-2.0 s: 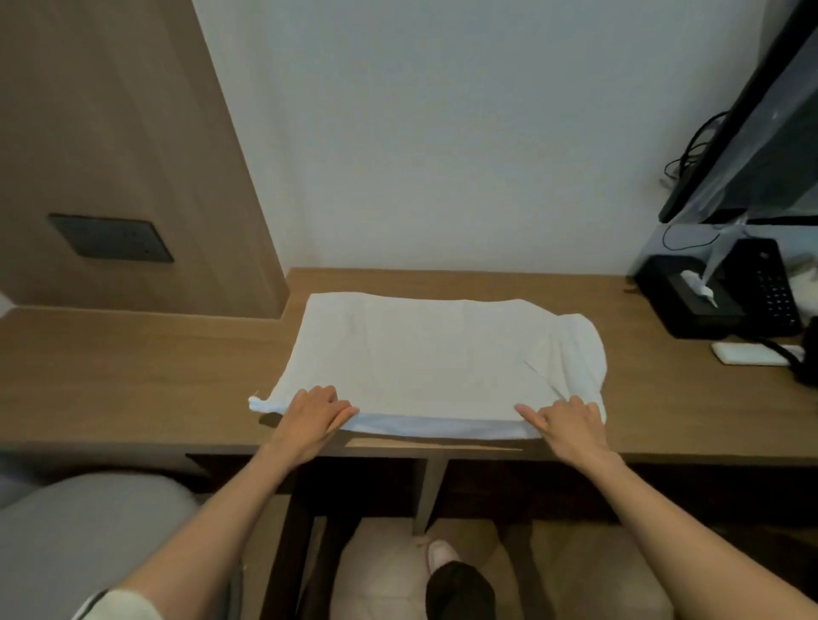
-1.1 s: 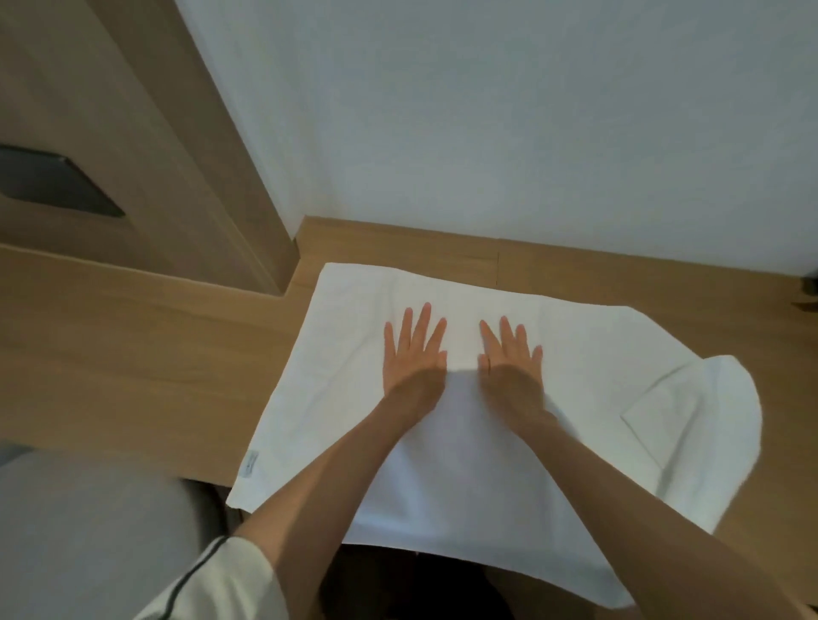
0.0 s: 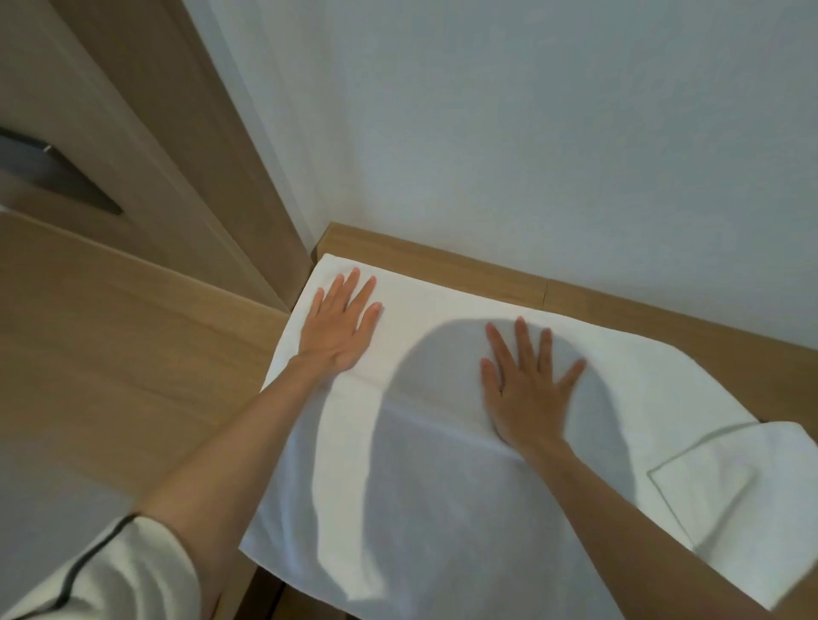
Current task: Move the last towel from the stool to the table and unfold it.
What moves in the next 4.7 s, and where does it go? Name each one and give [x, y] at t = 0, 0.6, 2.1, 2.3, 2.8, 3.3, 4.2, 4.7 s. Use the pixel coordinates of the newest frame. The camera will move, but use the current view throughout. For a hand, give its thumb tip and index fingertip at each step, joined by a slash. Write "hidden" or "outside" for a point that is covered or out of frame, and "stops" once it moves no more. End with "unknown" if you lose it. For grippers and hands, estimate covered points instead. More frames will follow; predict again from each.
white towel: [492, 454] [481, 467] [462, 461] [469, 464] [497, 493] [483, 493] [531, 521] [558, 535]
left hand: [377, 306]/[368, 277] [377, 397]/[372, 358] [633, 547]/[643, 498] [638, 548]/[642, 496] [648, 554]/[645, 497] [647, 554]/[658, 501] [648, 555]/[651, 502] [734, 551]/[737, 494]
right hand: [490, 361]/[496, 325] [454, 435]/[461, 392] [779, 551]/outside [779, 516]/[797, 501] outside outside outside outside

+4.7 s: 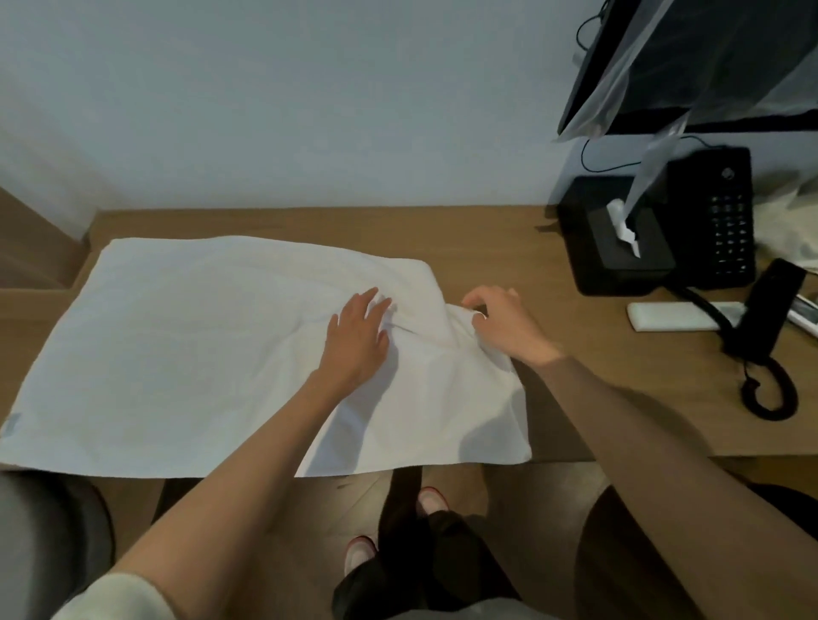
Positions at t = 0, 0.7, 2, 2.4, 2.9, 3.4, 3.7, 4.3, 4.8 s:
white towel: [268, 355] [278, 355] [296, 344] [310, 333] [324, 333] [318, 330] [313, 334] [307, 339] [306, 343]
left hand: [383, 326]/[384, 294] [369, 314]/[374, 307] [373, 257]/[372, 253] [401, 251]/[397, 223] [407, 271]/[396, 244] [396, 285]/[386, 255] [401, 306]/[395, 278] [414, 351]/[405, 317] [413, 372]/[412, 339]
right hand: [481, 314]/[461, 304] [472, 279]/[473, 286] [479, 263]/[494, 263] [508, 232]/[521, 214] [444, 258]/[449, 232] [439, 278]/[451, 245] [437, 308]/[444, 276] [445, 352]/[460, 317] [478, 384]/[484, 348]

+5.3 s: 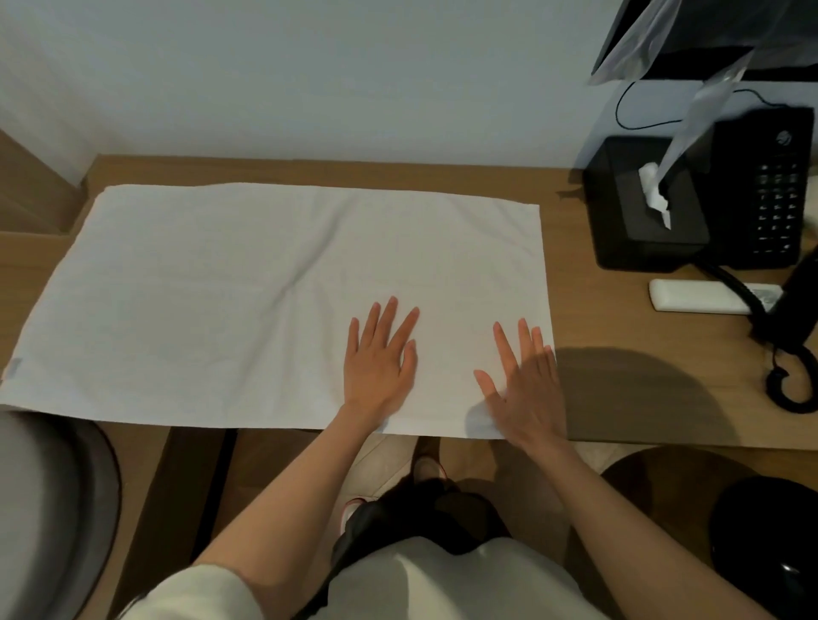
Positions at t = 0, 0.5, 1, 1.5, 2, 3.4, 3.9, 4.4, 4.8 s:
white towel: [300, 304] [297, 302] [301, 300] [303, 298] [279, 297] [223, 299] [217, 315] [213, 315] [187, 305]
left hand: [409, 340]/[411, 305] [377, 299]/[368, 261] [298, 235]/[293, 210] [270, 240]/[269, 210] [171, 206]/[163, 185] outside [19, 363]/[1, 362] [8, 362]/outside outside
right hand: [475, 369]/[498, 325] [443, 312]/[453, 273] [347, 248]/[353, 218] [337, 254]/[351, 223] [238, 233]/[251, 202] [94, 185]/[89, 189] [78, 217]/[71, 218] [85, 223]/[79, 220] [68, 182]/[82, 170]

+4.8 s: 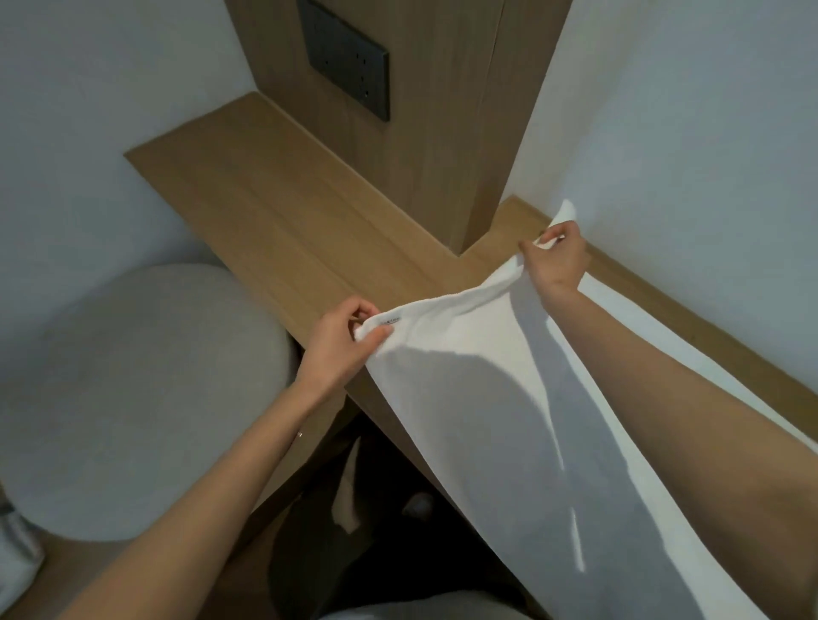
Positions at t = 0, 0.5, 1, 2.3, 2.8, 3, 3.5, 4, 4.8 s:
white towel: [562, 435] [653, 519] outside outside [772, 619] [769, 618] [755, 603] outside hidden
left hand: [391, 324]/[381, 320] [482, 361]/[475, 349] outside outside outside outside outside outside unknown
right hand: [523, 237]/[544, 236] [688, 252]/[687, 240] outside outside outside outside outside outside unknown

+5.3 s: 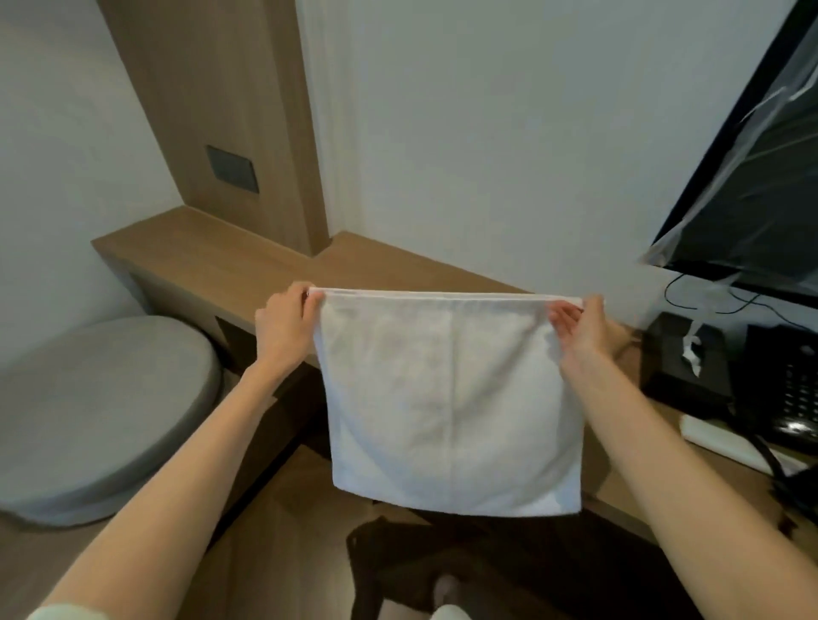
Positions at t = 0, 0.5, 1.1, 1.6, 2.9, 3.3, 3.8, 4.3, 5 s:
white towel: [451, 403] [438, 374] [435, 340] [438, 320] [434, 341] stops
left hand: [318, 288]/[319, 294] [345, 272]/[339, 275] [374, 248]/[372, 253] [375, 239]/[378, 246] [348, 339]/[348, 337] [349, 340]/[350, 338] [392, 316]/[395, 305] [432, 332]/[435, 311] [399, 321]/[392, 301]
right hand: [585, 302]/[576, 308] [529, 299]/[524, 301] [513, 266]/[510, 270] [521, 261]/[518, 260] [511, 375]/[515, 382] [511, 381]/[519, 390] [473, 347]/[473, 335] [438, 337]/[445, 315] [478, 339]/[490, 325]

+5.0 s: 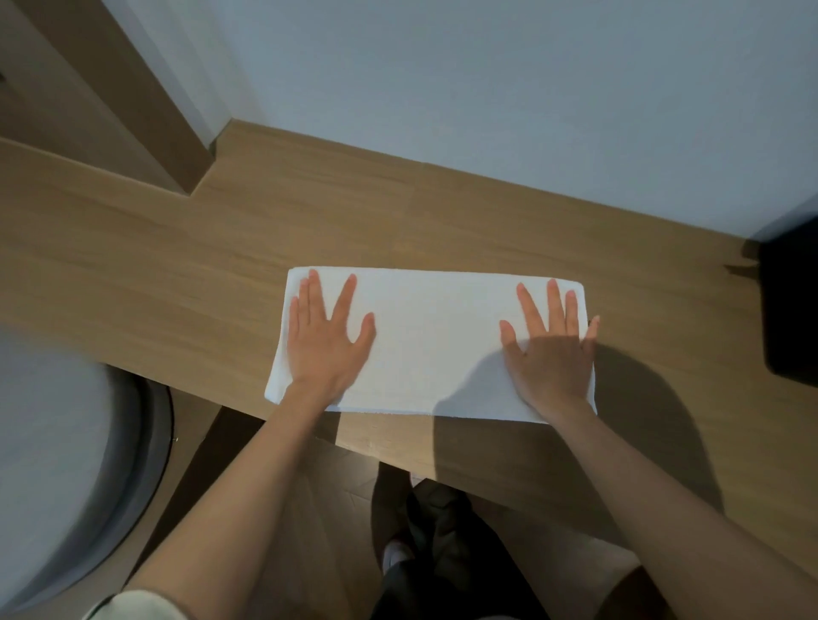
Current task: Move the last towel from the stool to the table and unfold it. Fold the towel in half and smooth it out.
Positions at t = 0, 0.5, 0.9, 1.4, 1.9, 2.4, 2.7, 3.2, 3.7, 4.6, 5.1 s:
white towel: [435, 343] [435, 343] [435, 344] [433, 343] [334, 346] outside outside outside outside outside outside
left hand: [367, 314]/[347, 274] [328, 313]/[320, 275] [289, 309]/[274, 295] [292, 307]/[280, 314] [137, 328]/[141, 336] outside outside outside outside outside outside
right hand: [508, 324]/[524, 288] [538, 326]/[548, 287] [568, 328]/[592, 304] [568, 326]/[589, 320] [494, 286]/[500, 256] [103, 367]/[109, 347] outside outside outside outside outside

